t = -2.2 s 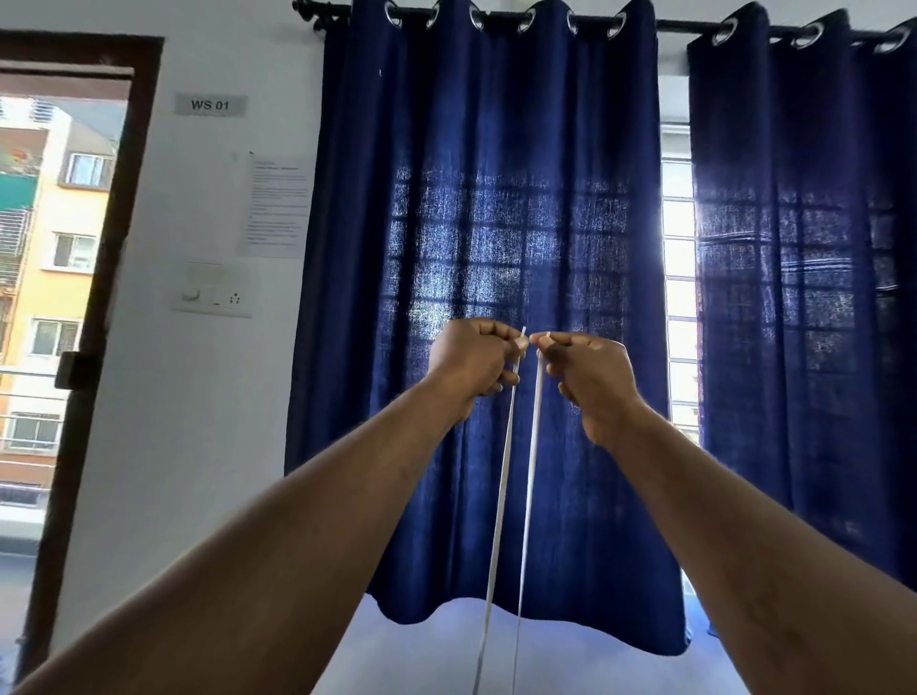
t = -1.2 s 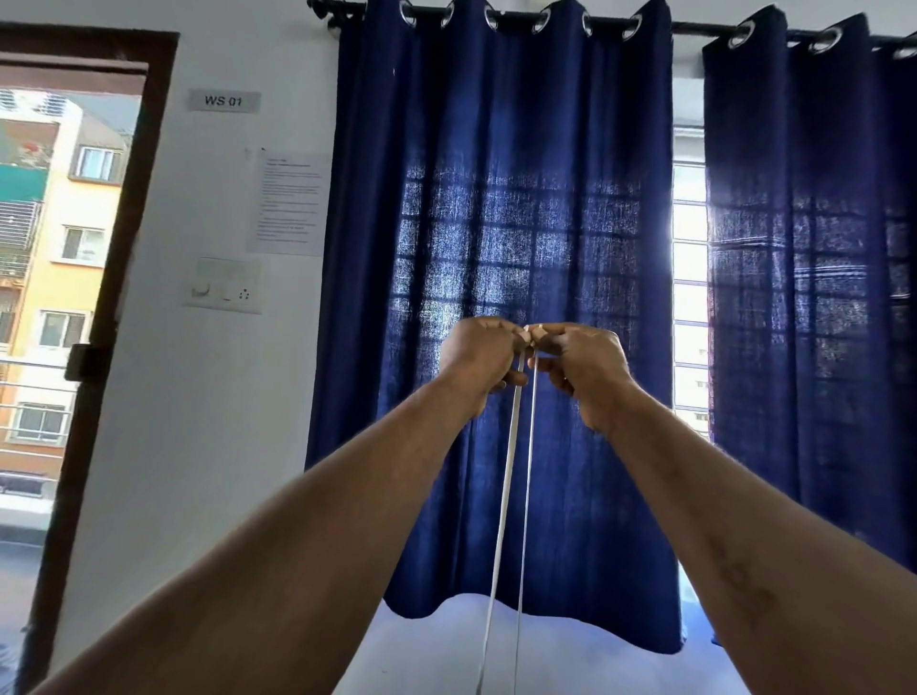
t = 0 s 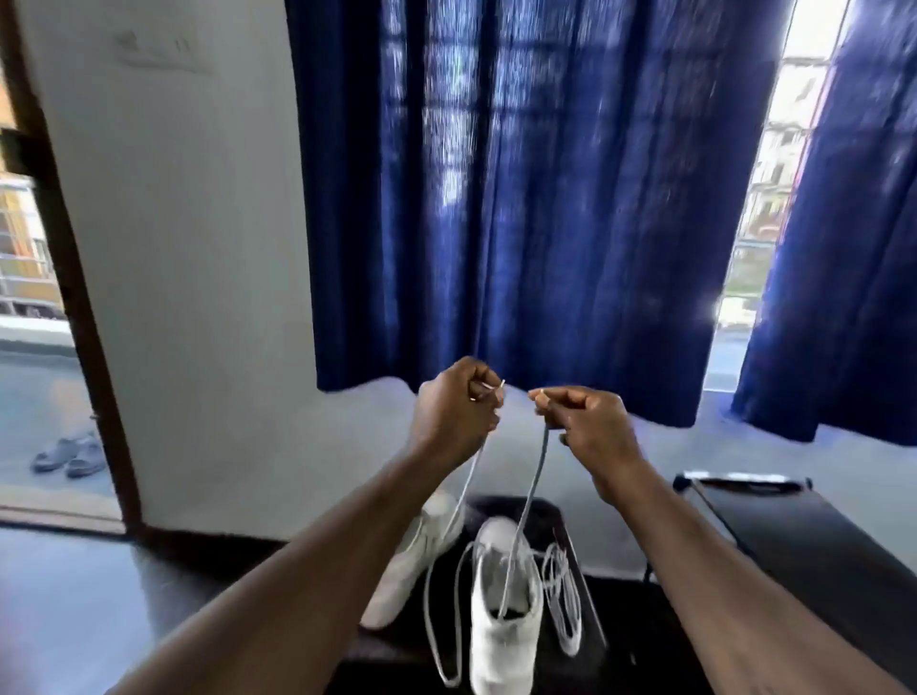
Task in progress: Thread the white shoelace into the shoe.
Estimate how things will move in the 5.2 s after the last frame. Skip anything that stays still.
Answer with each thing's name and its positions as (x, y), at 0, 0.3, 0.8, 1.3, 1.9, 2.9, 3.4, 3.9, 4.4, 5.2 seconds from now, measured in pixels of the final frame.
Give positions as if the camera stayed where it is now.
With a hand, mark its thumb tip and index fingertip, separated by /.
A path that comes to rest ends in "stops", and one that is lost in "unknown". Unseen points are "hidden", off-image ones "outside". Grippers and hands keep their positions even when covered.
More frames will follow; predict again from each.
white shoelace: (527, 504) (456, 606) (456, 638) (518, 523) (477, 534) (480, 528) (481, 530) (473, 537) stops
left hand: (489, 406)/(498, 397) (474, 514)/(488, 506) (489, 530)/(489, 542) (482, 534)/(480, 550) (470, 537)/(479, 553) (482, 534)/(486, 538) (471, 538)/(475, 528) (454, 560)/(453, 570) (468, 541)/(471, 545) (456, 553)/(455, 559)
right hand: (538, 400)/(530, 398) (508, 504)/(512, 503) (508, 555)/(504, 554) (561, 506)/(560, 506) (488, 535)/(489, 535) (487, 541)/(492, 535) (496, 538)/(495, 534) (503, 530)/(497, 530) (499, 522)/(494, 526) (501, 519)/(496, 523)

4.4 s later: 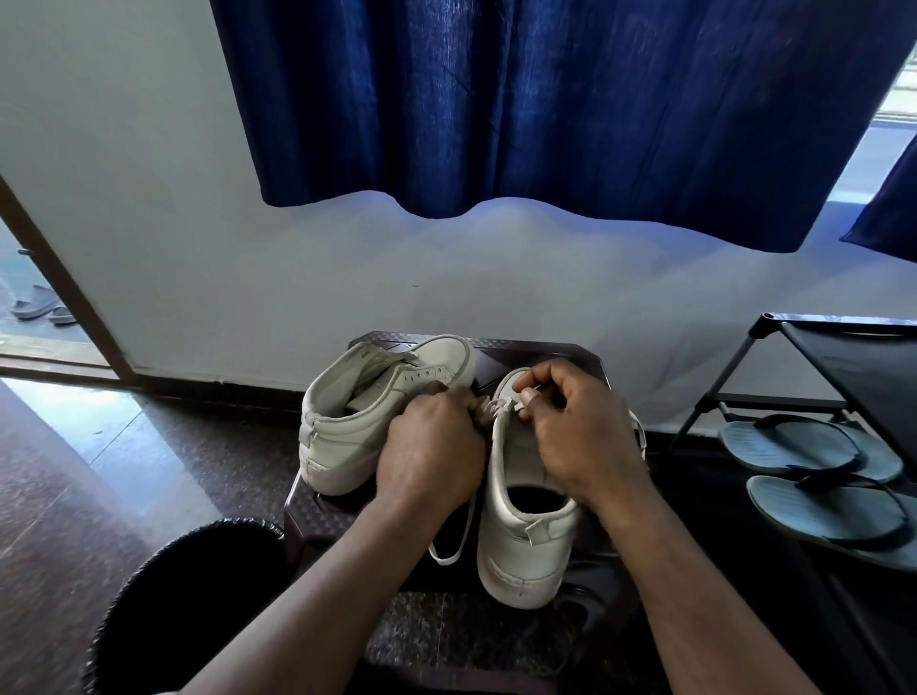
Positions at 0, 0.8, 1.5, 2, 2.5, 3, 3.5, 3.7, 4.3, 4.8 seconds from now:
white shoelace: (494, 407) (488, 411) (503, 406) (496, 407) (514, 405) (531, 399) (552, 398) (551, 401) (547, 399) (538, 401)
left hand: (478, 411)/(482, 415) (462, 426)/(461, 433) (483, 404)/(485, 401) (472, 420)/(476, 418) (461, 420)/(464, 428) (490, 406)/(490, 413) (492, 409)/(501, 410) (491, 407)/(495, 415) (500, 399)/(495, 410) (488, 398)/(486, 406)
right hand: (524, 387)/(516, 392) (526, 383)/(520, 389) (526, 384)/(517, 390) (534, 378)/(528, 386) (543, 367)/(538, 367) (585, 359)/(580, 351) (638, 345)/(637, 328) (624, 348)/(624, 330) (616, 353)/(607, 336) (581, 367)/(580, 352)

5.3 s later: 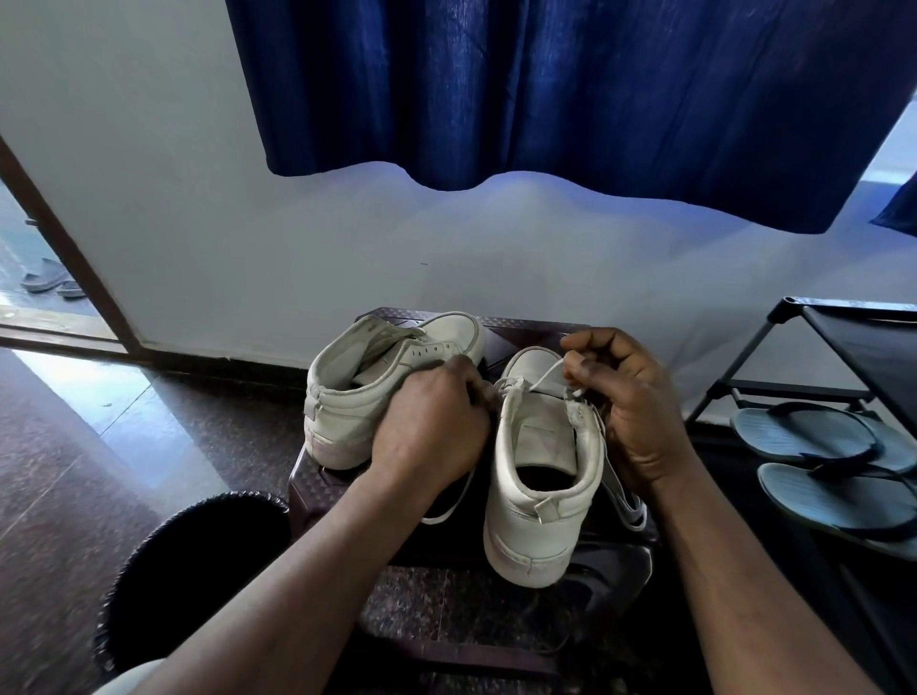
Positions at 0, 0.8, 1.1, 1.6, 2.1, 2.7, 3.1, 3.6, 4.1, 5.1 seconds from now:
white shoelace: (536, 384) (525, 385) (504, 385) (505, 385) (515, 384) (517, 353) (547, 359) (584, 349) (609, 343) (546, 362)
left hand: (481, 385)/(482, 386) (500, 382)/(499, 395) (473, 406)/(485, 410) (489, 408)/(488, 419) (513, 377)/(507, 377) (503, 298)/(510, 285) (492, 311)/(493, 283) (531, 352)/(531, 363) (549, 358)/(542, 375) (553, 363)/(549, 374)
right hand: (565, 363)/(565, 345) (551, 375)/(550, 363) (548, 378)/(550, 368) (549, 381)/(552, 369) (543, 397)/(537, 376) (521, 370)/(520, 339) (576, 336)/(574, 339) (658, 318)/(656, 307) (733, 302)/(742, 294) (558, 356)/(552, 392)

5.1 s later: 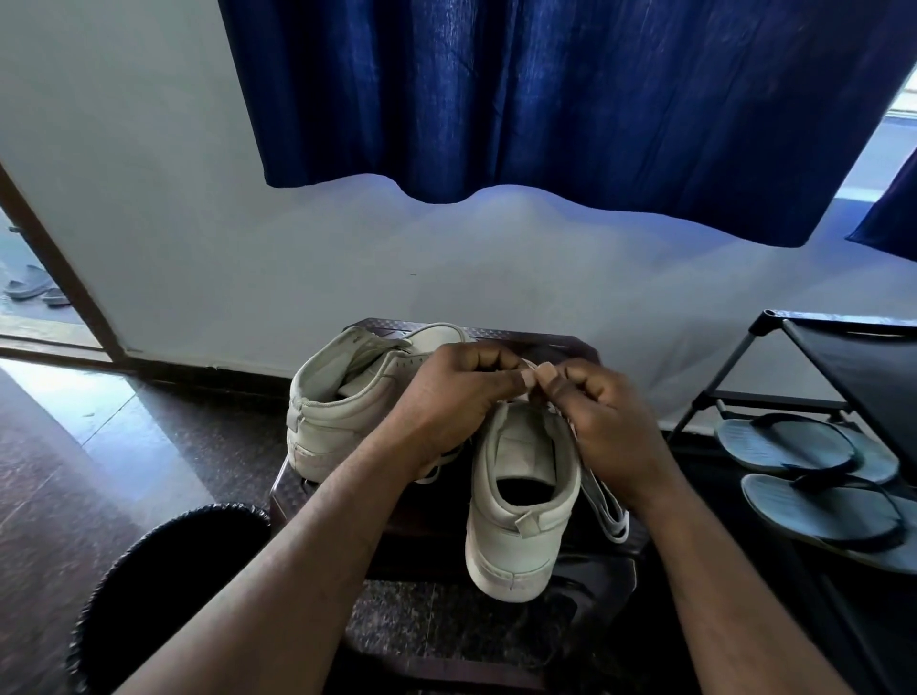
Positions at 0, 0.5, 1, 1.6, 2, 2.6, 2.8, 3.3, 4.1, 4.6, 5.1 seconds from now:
white shoelace: (530, 375) (613, 360) (585, 411) (544, 348) (500, 322) (528, 365) (551, 365) (554, 384) (548, 407) stops
left hand: (537, 376)/(533, 387) (488, 387)/(501, 395) (488, 371)/(506, 358) (485, 357)/(497, 363) (418, 299)/(419, 283) (460, 365)/(466, 363) (522, 347)/(528, 338) (546, 364)/(545, 370) (543, 404)/(527, 414) (541, 404)/(523, 414) (543, 397)/(530, 409)

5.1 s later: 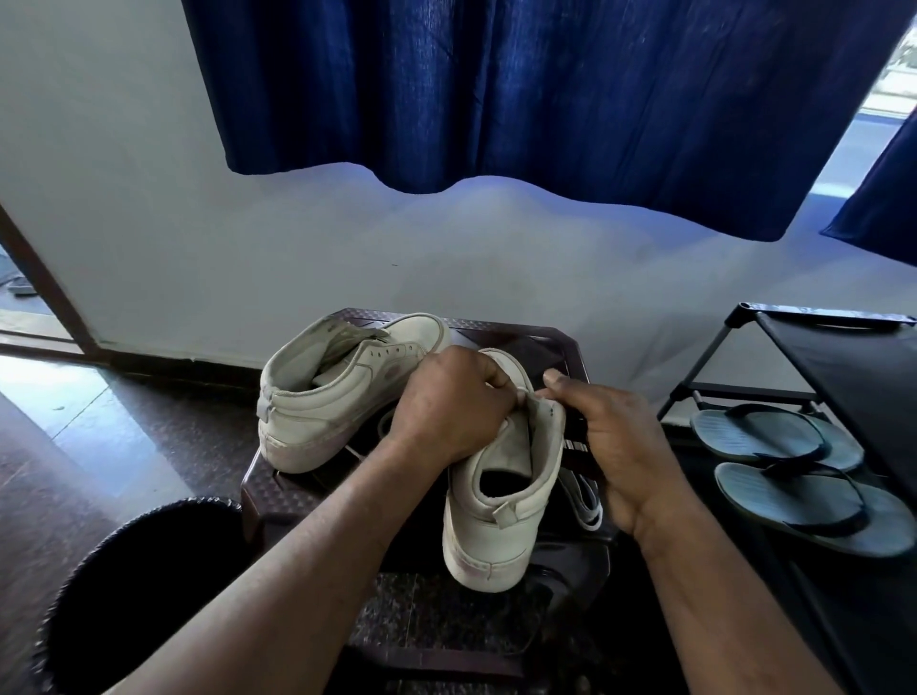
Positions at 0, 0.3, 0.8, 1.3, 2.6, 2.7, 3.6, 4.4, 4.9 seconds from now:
white shoelace: (527, 396) (526, 395) (527, 396) (575, 395) (522, 394) (514, 387) (507, 387) (525, 398) (516, 396)
left hand: (518, 387)/(506, 399) (518, 388)/(510, 394) (517, 388)/(514, 395) (515, 390)/(502, 401) (521, 331)/(495, 371) (501, 317)/(492, 354) (493, 322)/(501, 332) (500, 360)/(496, 380) (499, 373)/(485, 392)
right hand: (539, 383)/(534, 411) (533, 397)/(529, 401) (539, 393)/(553, 385) (641, 385)/(645, 394) (580, 414)/(575, 420) (572, 413)/(566, 413) (544, 416)/(535, 407) (576, 416)/(574, 408) (547, 414)/(548, 403)

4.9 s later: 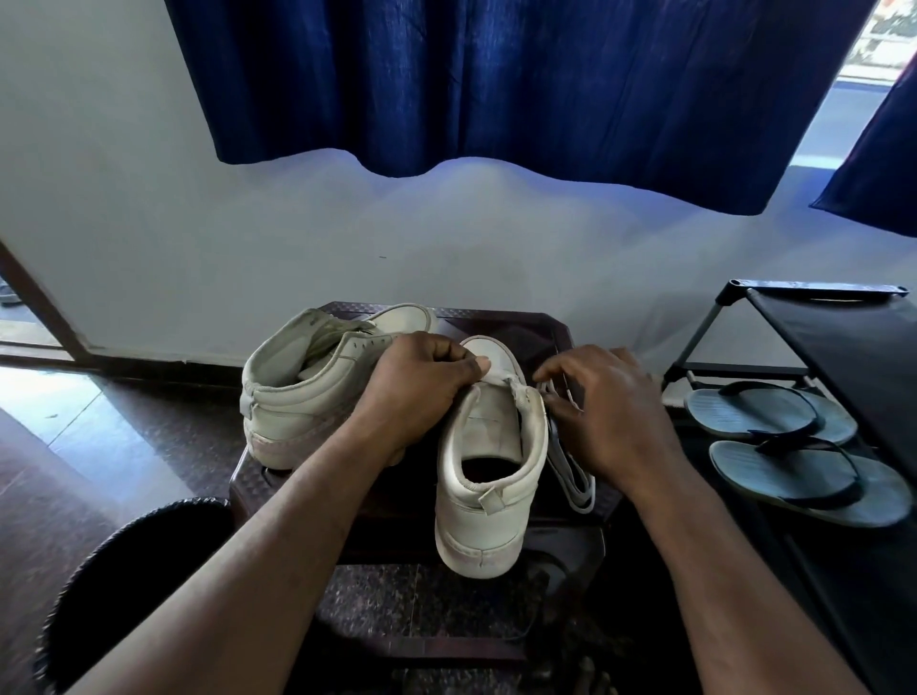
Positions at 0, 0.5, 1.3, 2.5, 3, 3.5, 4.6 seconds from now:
white shoelace: (504, 381) (500, 382) (490, 381) (502, 383) (523, 354) (530, 348) (541, 325)
left hand: (486, 359)/(474, 378) (469, 361)/(449, 385) (451, 365)/(436, 382) (454, 371)/(441, 390) (497, 323)/(511, 318) (506, 324)/(524, 327) (529, 322)/(535, 338)
right hand: (536, 398)/(538, 387) (535, 370)/(539, 397) (531, 375)/(528, 396) (537, 364)/(541, 384) (554, 316)/(540, 335) (563, 312)/(543, 331) (565, 312)/(554, 338)

